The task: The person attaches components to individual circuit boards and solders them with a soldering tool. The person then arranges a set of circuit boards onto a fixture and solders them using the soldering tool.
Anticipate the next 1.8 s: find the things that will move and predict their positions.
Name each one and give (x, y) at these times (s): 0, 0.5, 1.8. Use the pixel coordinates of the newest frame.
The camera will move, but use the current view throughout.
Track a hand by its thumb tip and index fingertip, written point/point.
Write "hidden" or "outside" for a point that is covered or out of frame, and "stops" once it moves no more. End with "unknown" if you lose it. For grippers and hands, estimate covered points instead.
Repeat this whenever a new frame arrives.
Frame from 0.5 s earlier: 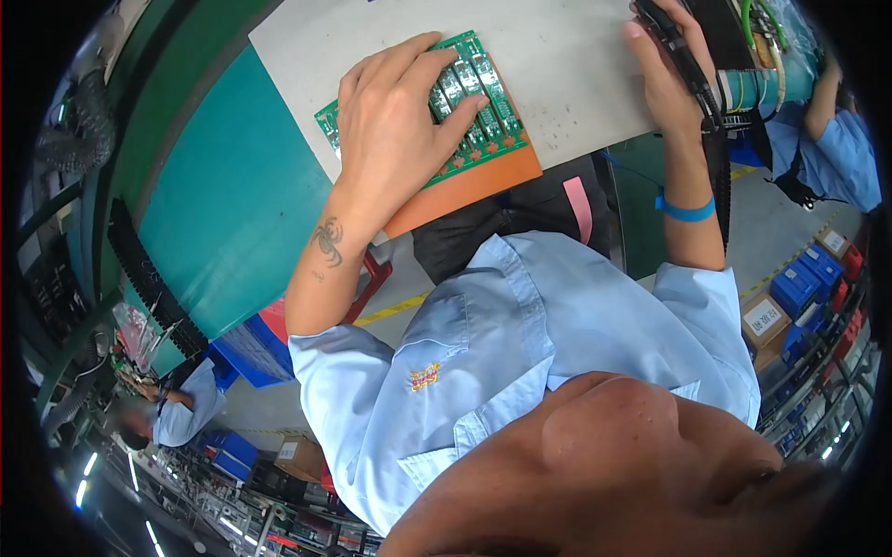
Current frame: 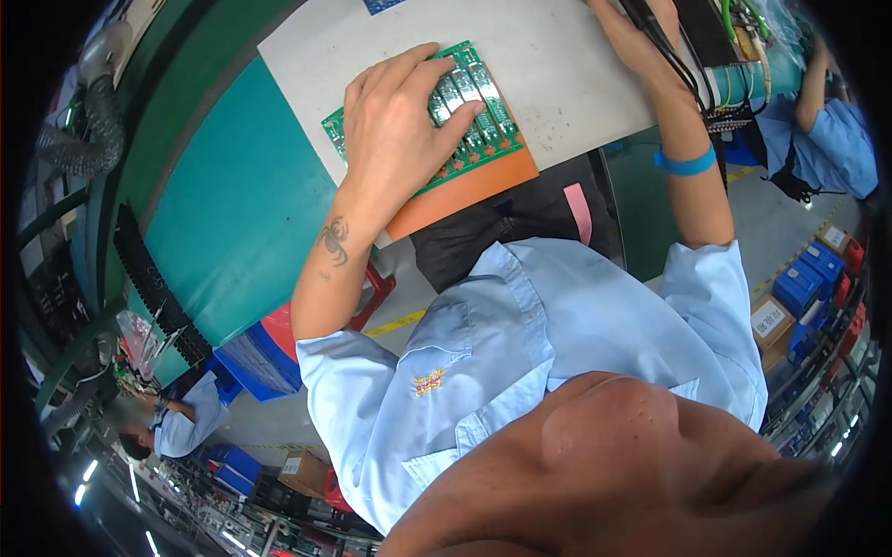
black soldering iron with solder feeder: (647, 22) (666, 98) (577, 148)
right hand: (593, 3)/outside (624, 78)/(645, 47) (560, 170)/(546, 129)

